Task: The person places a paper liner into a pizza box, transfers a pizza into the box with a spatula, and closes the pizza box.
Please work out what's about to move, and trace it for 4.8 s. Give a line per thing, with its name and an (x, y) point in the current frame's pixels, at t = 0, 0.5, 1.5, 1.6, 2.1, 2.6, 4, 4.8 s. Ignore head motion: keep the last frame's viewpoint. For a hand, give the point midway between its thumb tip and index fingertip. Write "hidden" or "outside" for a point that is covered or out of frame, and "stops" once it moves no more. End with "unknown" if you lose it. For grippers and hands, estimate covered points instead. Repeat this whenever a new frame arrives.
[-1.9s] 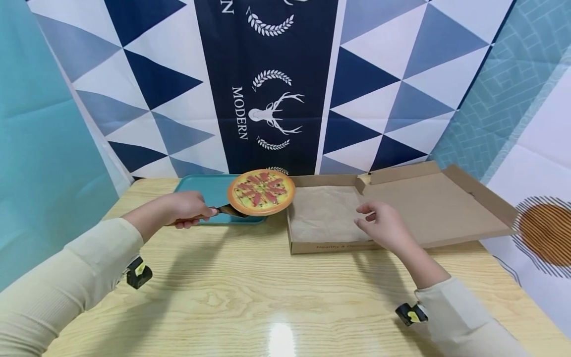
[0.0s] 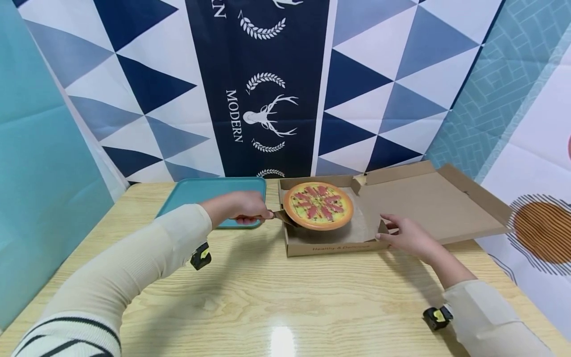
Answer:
round pizza: (319, 205) (316, 204) (322, 212) (323, 212) (323, 211) (328, 208) stops
metal spatula with wooden handle: (282, 215) (282, 213) (288, 214) (287, 214) (289, 214) (294, 212) (299, 208) (294, 207)
left hand: (275, 218) (276, 214) (280, 218) (280, 218) (281, 211) (285, 210) (293, 205) (285, 198)

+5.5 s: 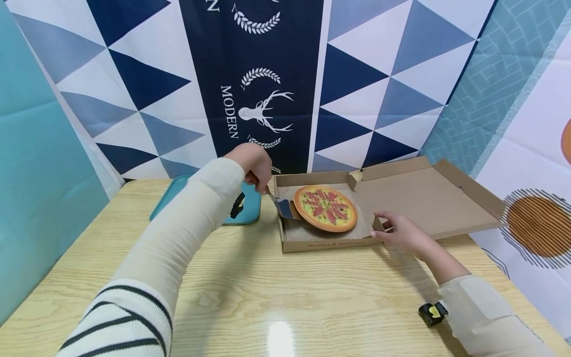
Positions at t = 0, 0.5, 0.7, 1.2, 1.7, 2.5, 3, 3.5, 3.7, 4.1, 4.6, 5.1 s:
metal spatula with wooden handle: (283, 206) (280, 206) (280, 206) (280, 206) (281, 203) (268, 203) (257, 200) (253, 202) (251, 202) (245, 203) (237, 202) (222, 203)
left hand: (270, 195) (266, 192) (266, 191) (269, 191) (270, 184) (258, 179) (245, 176) (228, 189) (225, 193) (221, 206) (214, 213) (198, 222)

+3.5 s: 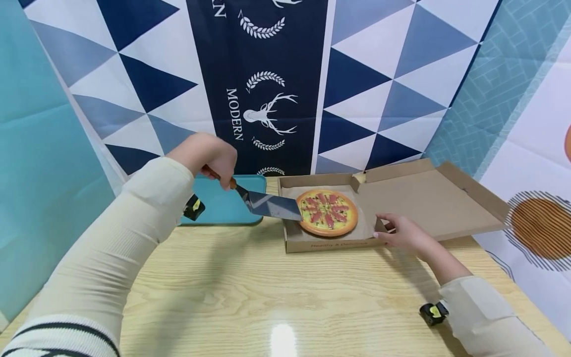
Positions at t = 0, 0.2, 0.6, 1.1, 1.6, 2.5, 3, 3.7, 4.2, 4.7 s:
metal spatula with wooden handle: (258, 202) (255, 202) (250, 203) (242, 202) (227, 203) (195, 209) (181, 212) (170, 212) stops
left hand: (233, 189) (230, 193) (226, 206) (219, 213) (203, 222) (179, 228) (168, 233) (159, 232) stops

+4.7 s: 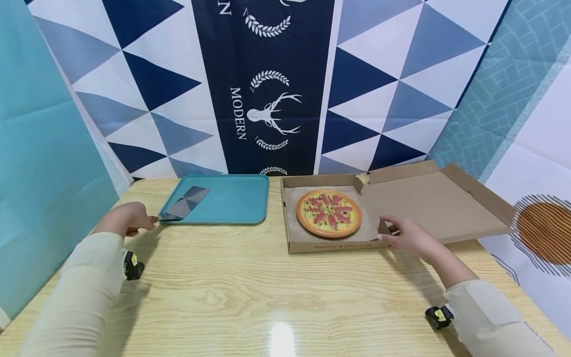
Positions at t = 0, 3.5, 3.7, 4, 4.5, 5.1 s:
left hand: (163, 230) (294, 203) (294, 202) (294, 203) (293, 207) (291, 212)

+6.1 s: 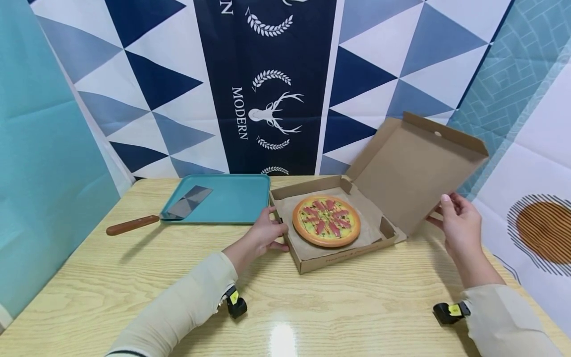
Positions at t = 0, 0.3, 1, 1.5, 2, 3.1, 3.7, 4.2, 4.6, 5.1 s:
round pizza: (327, 220) (326, 220) (328, 222) (330, 223) (329, 223) (330, 223) (331, 225) (333, 227) stops
cardboard pizza box: (364, 203) (363, 203) (361, 203) (361, 202) (361, 202) (361, 202) (357, 202) (354, 202) (350, 202) (344, 201)
left hand: (291, 218) (291, 220) (294, 224) (298, 228) (283, 215) (286, 199) (285, 207) (284, 215) (282, 220) (281, 228)
right hand: (456, 192) (452, 189) (449, 184) (446, 182) (446, 182) (447, 182) (442, 177) (436, 176) (429, 174) (417, 168)

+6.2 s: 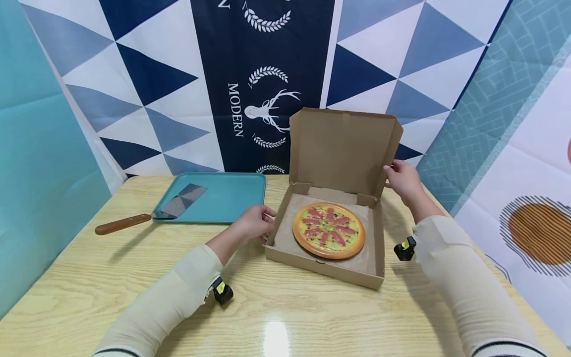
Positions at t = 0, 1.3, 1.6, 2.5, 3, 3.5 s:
cardboard pizza box: (334, 198) (320, 195) stops
left hand: (284, 223) (277, 227) (277, 211) (278, 156) (284, 154) (281, 147)
right hand: (394, 164) (372, 167) (374, 167) (380, 169) (383, 168) (386, 163)

